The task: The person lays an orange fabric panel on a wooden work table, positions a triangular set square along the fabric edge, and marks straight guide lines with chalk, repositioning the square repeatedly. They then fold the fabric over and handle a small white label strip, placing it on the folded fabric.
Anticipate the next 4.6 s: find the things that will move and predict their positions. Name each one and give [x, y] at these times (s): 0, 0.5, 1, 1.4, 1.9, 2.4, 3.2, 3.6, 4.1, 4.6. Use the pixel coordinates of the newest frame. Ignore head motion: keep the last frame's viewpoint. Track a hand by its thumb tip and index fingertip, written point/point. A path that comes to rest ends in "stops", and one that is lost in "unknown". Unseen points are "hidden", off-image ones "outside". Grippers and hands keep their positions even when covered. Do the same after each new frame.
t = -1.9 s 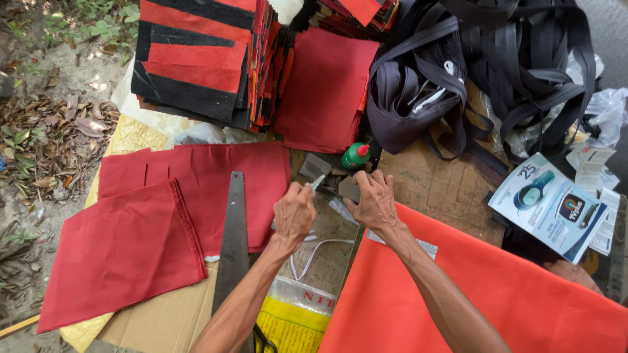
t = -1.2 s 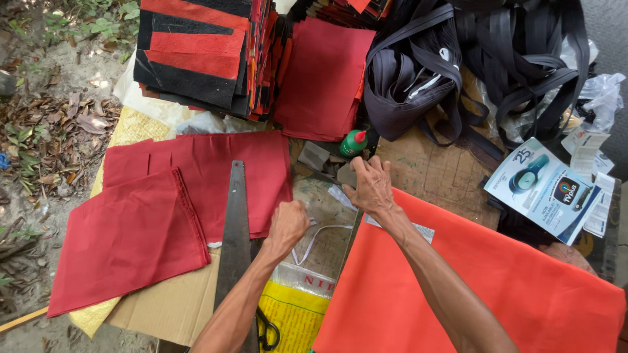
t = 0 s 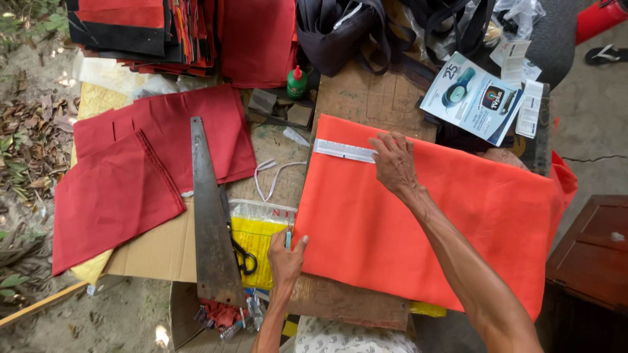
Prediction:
orange folded fabric: [427, 224] [428, 226] [430, 217] [424, 220] [413, 226] [413, 229] [411, 231] [416, 224] [423, 217] [426, 212]
small light-blue handled knife: [289, 238] [286, 245] [289, 254] [283, 263] [284, 203] [292, 147] [291, 151] [285, 156] [283, 158] [282, 264]
left hand: [306, 236]/[291, 226] [304, 246]/[288, 248] [305, 254]/[293, 258] [301, 263]/[298, 263] [303, 211]/[297, 212] [310, 152]/[305, 156] [309, 159]/[306, 157] [303, 162]/[298, 162] [300, 160]/[289, 158] [301, 259]/[286, 260]
right hand: [375, 156]/[372, 139] [340, 164]/[335, 139] [344, 164]/[337, 138] [351, 151]/[349, 130] [517, 175]/[504, 159] [513, 186]/[500, 170] [517, 190]/[517, 179] [516, 171]/[518, 155] [372, 190]/[368, 172] [335, 185]/[327, 160]

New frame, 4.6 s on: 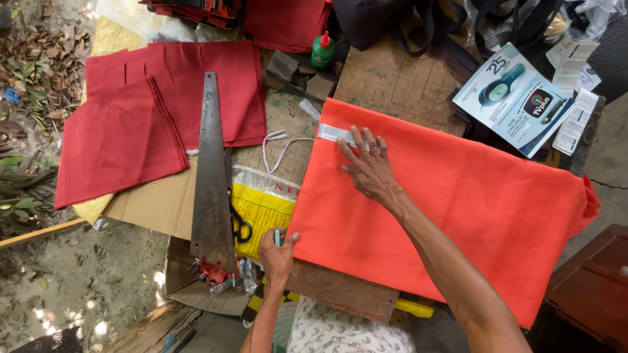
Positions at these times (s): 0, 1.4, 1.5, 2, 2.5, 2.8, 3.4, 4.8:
dark tapered saw blade: [212, 176] [215, 195] [227, 205] [383, 226] [383, 231] [381, 225] [379, 221] [380, 214]
small light-blue handled knife: [278, 236] [176, 280] [188, 301] [323, 289] [330, 289] [329, 282] [325, 279] [324, 290]
left hand: [297, 235]/[283, 233] [194, 273]/[197, 269] [208, 292]/[211, 288] [340, 288]/[343, 284] [347, 286]/[348, 284] [345, 277]/[343, 276] [342, 274]/[342, 282] [339, 285]/[338, 288]
right hand: [345, 167]/[342, 139] [371, 227]/[376, 198] [371, 226]/[376, 198] [410, 190]/[410, 176] [391, 194]/[400, 169] [384, 199]/[391, 170] [377, 207]/[390, 168] [418, 190]/[428, 177]

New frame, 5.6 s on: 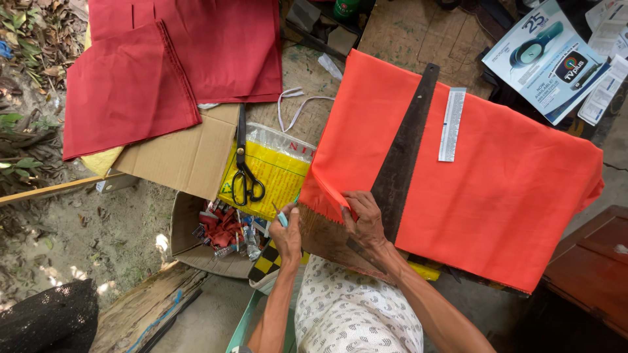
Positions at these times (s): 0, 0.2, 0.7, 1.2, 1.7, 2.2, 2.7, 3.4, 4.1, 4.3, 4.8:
dark tapered saw blade: [398, 172] [398, 172] [398, 172] [398, 172] [398, 172] [398, 172] [395, 184] [373, 194] [376, 173] [377, 173] [383, 176]
small light-blue handled knife: [283, 219] [294, 206] [301, 207] [295, 207] [297, 210] [296, 211] [290, 206] [290, 204] [288, 205] [293, 210] [282, 204]
left hand: [296, 209]/[296, 205] [310, 200]/[302, 194] [322, 198]/[314, 193] [307, 201]/[307, 207] [311, 203]/[311, 204] [310, 205]/[309, 207] [303, 201]/[301, 202] [306, 199]/[304, 200] [301, 199]/[305, 204] [309, 211]/[303, 207] [302, 202]/[296, 200]
right hand: [345, 207]/[344, 198] [344, 212]/[345, 204] [361, 203]/[361, 207] [351, 209]/[352, 204] [365, 80]/[353, 67] [383, 148]/[393, 133] [390, 204]/[399, 217] [384, 214]/[381, 212] [384, 189]/[382, 191] [384, 189]/[382, 192] [387, 204]/[385, 203]

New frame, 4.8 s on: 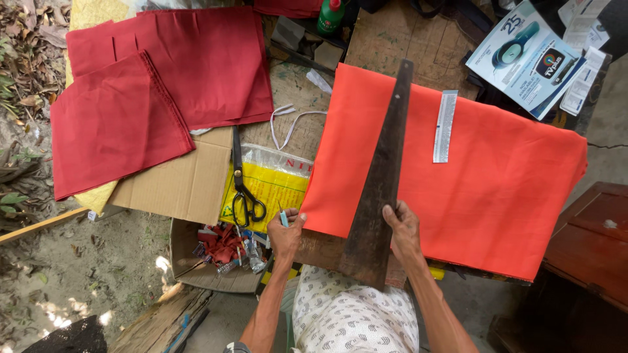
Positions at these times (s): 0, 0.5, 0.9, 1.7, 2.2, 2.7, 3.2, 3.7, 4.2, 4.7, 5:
dark tapered saw blade: [381, 181] [351, 176] [345, 171] [338, 164] [338, 162] [336, 160] stops
small light-blue handled knife: [284, 218] [281, 217] [279, 219] [280, 238] stops
left hand: [303, 214]/[296, 213] [302, 214]/[296, 212] [299, 215]/[292, 211] [300, 234]/[292, 232] stops
right hand: [386, 208]/[384, 207] [360, 199]/[366, 193] [357, 191]/[362, 186] [356, 174]/[359, 149] [352, 182]/[355, 146] [354, 189]/[357, 147] stops

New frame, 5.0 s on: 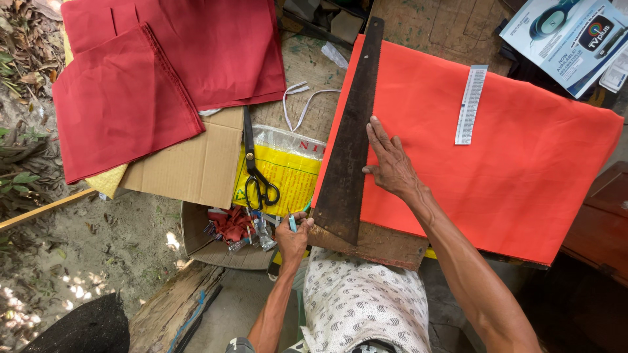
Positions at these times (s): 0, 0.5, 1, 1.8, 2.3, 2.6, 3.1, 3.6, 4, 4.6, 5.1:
small light-blue handled knife: [292, 223] [292, 224] [288, 225] [355, 59] [355, 57] [356, 58] [356, 60] [354, 72] [341, 118] [342, 116] [339, 124]
left hand: [312, 219]/[306, 215] [311, 219]/[305, 215] [302, 216]/[297, 214] [358, 60]/[359, 58] [358, 55]/[358, 59] [356, 57]/[350, 71] [356, 60]/[355, 71] [353, 74]/[351, 83] [341, 118]/[342, 123] [342, 118]/[342, 123] [339, 127]/[337, 134]
right hand: [366, 171]/[371, 125] [361, 146]/[367, 110] [358, 122]/[370, 66] [357, 129]/[368, 58] [357, 133]/[369, 61] [356, 133]/[368, 60] [356, 133]/[367, 59] [358, 132]/[367, 60] [358, 129]/[369, 56] [347, 172]/[356, 114] [347, 171]/[355, 109]

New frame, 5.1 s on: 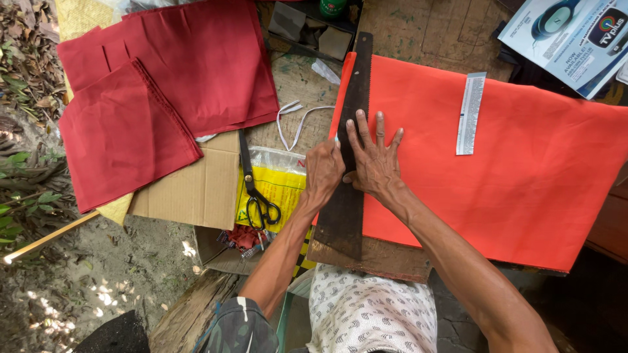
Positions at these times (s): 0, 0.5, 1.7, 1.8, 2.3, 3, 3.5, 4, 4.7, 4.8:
small light-blue handled knife: [337, 140] [330, 176] [317, 238] [316, 240] [288, 101] [279, 39] [288, 41] [292, 52] [275, 33] [288, 42]
left hand: [336, 144]/[335, 150] [329, 177]/[330, 182] [317, 244]/[318, 236] [316, 245]/[317, 237] [291, 107]/[285, 98] [283, 44]/[283, 43] [284, 46]/[283, 43] [280, 41]/[290, 51] [280, 42]/[276, 41] [285, 46]/[281, 45]
right hand: [348, 185]/[352, 123] [349, 179]/[349, 130] [339, 208]/[345, 144] [339, 208]/[344, 144] [350, 183]/[350, 135] [347, 190]/[348, 138] stops

